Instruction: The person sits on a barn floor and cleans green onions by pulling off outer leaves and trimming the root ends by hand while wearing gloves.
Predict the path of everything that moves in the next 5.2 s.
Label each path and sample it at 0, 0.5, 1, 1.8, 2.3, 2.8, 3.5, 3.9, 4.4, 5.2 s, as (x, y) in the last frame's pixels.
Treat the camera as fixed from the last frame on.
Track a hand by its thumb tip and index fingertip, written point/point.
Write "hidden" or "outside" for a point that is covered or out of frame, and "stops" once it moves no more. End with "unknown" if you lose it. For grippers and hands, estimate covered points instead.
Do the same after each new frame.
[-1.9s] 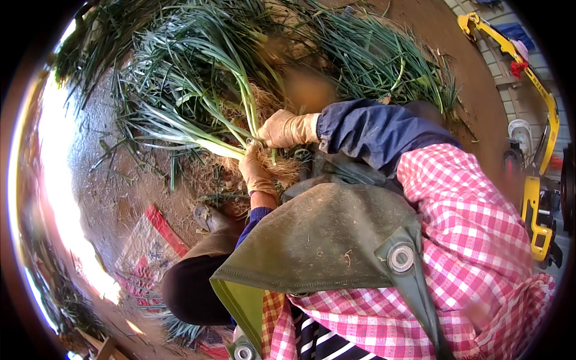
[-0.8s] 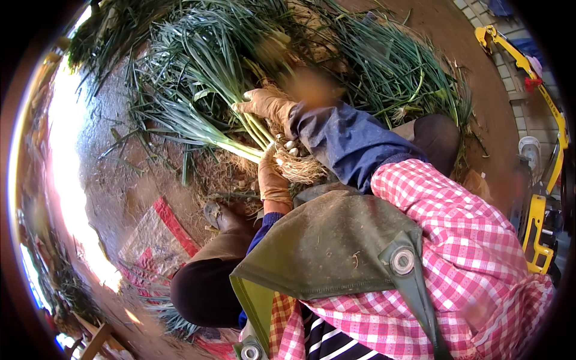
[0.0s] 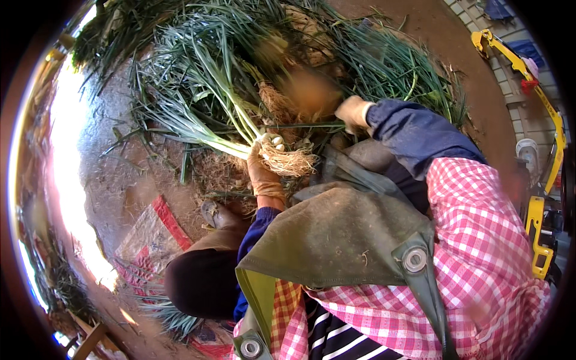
left hand: (255, 141)/(266, 134) (257, 144)/(262, 142) (248, 143)/(259, 142) (260, 147)/(263, 145) (257, 141)/(266, 135) (268, 144)/(274, 137) (265, 147)/(269, 143) (261, 149)/(266, 146) (270, 147)/(278, 142) (254, 151)/(262, 147)
right hand: (351, 132)/(349, 121) (275, 151)/(273, 149) (264, 136)/(271, 132) (288, 104)/(287, 110) (271, 120)/(270, 128) (288, 108)/(291, 84) (263, 140)/(273, 139) (259, 140)/(264, 135) (298, 99)/(304, 93) (282, 170)/(283, 164)

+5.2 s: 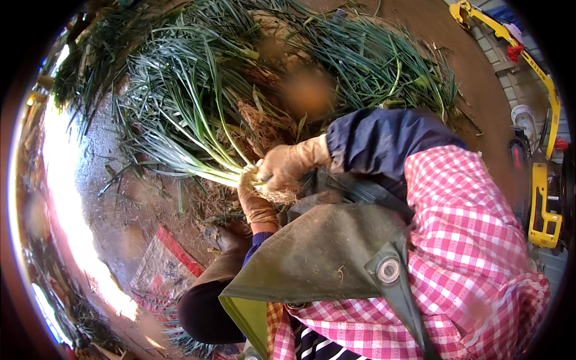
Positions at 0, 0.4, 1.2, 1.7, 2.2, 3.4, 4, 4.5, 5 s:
left hand: (244, 173)/(251, 167) (246, 171)/(251, 167) (242, 168)/(248, 162) (245, 172)/(250, 165) (244, 176)/(248, 170) (250, 162)/(253, 153) (253, 166)/(256, 164) (255, 166)/(257, 162) (260, 163)/(262, 160)
right hand: (273, 190)/(274, 183) (263, 113)/(268, 102) (343, 85)/(343, 78) (254, 88)/(255, 95) (248, 161)/(247, 154) (263, 160)/(262, 150) (231, 146)/(234, 146) (246, 131)/(242, 135) (245, 130)/(255, 128)

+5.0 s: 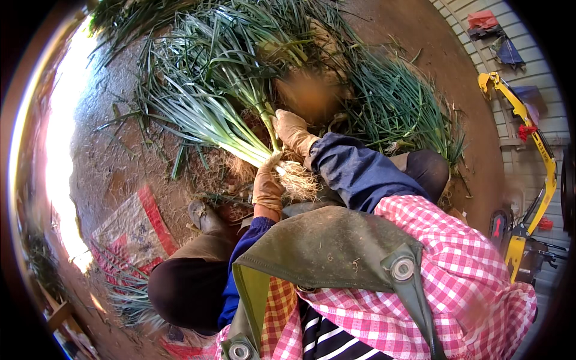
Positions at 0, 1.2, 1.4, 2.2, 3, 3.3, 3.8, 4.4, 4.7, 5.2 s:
left hand: (276, 154)/(278, 152) (272, 153)/(275, 152) (268, 154)/(271, 152) (266, 153)/(266, 146) (269, 151)/(265, 142) (273, 153)/(271, 151) (266, 153)/(266, 150) (260, 155)/(261, 153) (266, 152)/(264, 145) (272, 158)/(277, 155)
right hand: (269, 120)/(279, 122) (274, 121)/(270, 118) (300, 120)/(292, 125) (268, 110)/(266, 114) (273, 134)/(278, 134) (268, 148)/(268, 148) (275, 118)/(275, 127) (307, 140)/(297, 143) (398, 118)/(401, 112) (279, 161)/(282, 161)

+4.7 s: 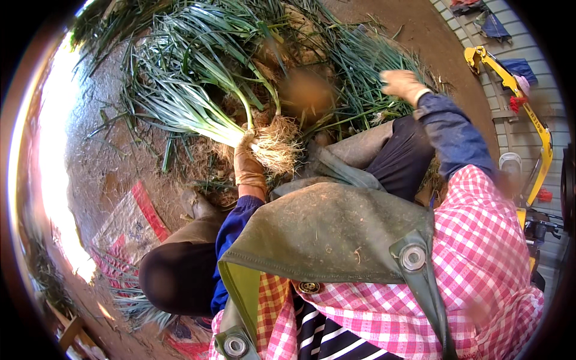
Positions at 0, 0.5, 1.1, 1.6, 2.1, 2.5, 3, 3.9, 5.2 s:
bunch of green onions: (213, 125) (222, 129) (232, 122) (211, 126) (218, 128) (215, 126) (216, 127) (216, 129) (221, 125)
single green onion: (268, 88) (268, 88) (282, 79) (222, 78) (226, 83) (230, 83) (231, 86) (229, 91) (238, 101)
left hand: (252, 132)/(250, 126) (258, 137)/(263, 134) (263, 133)/(268, 132) (253, 135)/(257, 130) (260, 132)/(264, 130) (251, 131)/(254, 128) (250, 135)/(253, 131) (254, 137)/(255, 132) (243, 134)/(253, 127)
right hand: (383, 88)/(386, 82) (265, 140)/(269, 140) (282, 90)/(287, 98) (240, 119)/(242, 121) (233, 112)/(247, 111) (252, 122)/(257, 131) (267, 113)/(266, 122) (251, 91)/(249, 100) (257, 138)/(258, 140)

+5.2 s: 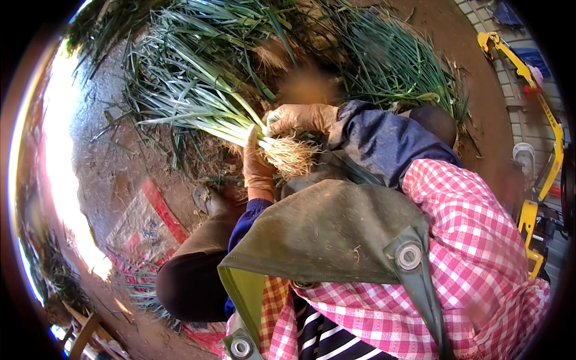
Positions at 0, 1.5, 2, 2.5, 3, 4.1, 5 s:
single green onion: hidden (256, 54) (233, 93) (230, 95) (234, 83) (244, 84) (243, 89)
thin green onion stalk: hidden hidden hidden (245, 83) (259, 55) (273, 47) (263, 64)
left hand: (247, 132)/(257, 122) (255, 129)/(262, 123) (254, 132)/(257, 127) (254, 131)/(257, 128) (249, 129)/(253, 124) (257, 130)/(263, 129) (243, 132)/(246, 127)
right hand: (262, 135)/(263, 136) (285, 85)/(290, 85) (278, 128)/(277, 129) (254, 112)/(260, 111) (268, 80)/(275, 78) (271, 68)/(270, 74) (260, 96)/(258, 104)

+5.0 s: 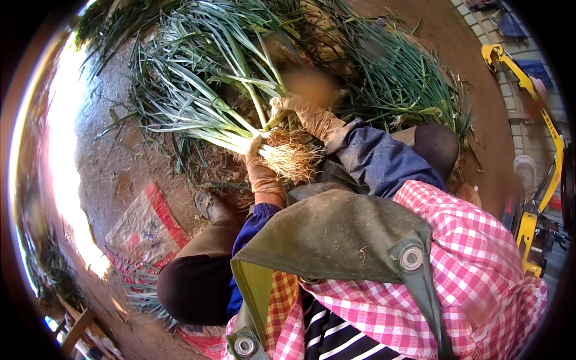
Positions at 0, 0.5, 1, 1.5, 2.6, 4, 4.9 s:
bunch of green onions: (225, 132) (222, 131) (223, 126) (224, 128) (222, 130) (225, 128) (79, 160)
single green onion: (253, 97) (248, 100) (235, 92) (233, 94) (233, 92) (240, 89) hidden
thin green onion stalk: (275, 74) (268, 90) (352, 60) hidden hidden hidden hidden
left hand: (251, 140)/(254, 135) (249, 132)/(257, 124) (246, 132)/(251, 126) (255, 132)/(257, 122) (259, 138)/(261, 129) (257, 135)/(262, 127) (51, 254)/(44, 233)
right hand: (270, 106)/(267, 113) (278, 123)/(268, 122) (380, 106)/(365, 113) (295, 118)/(299, 110) (241, 98)/(246, 98) (281, 107)/(283, 121) (402, 35)/(397, 32)

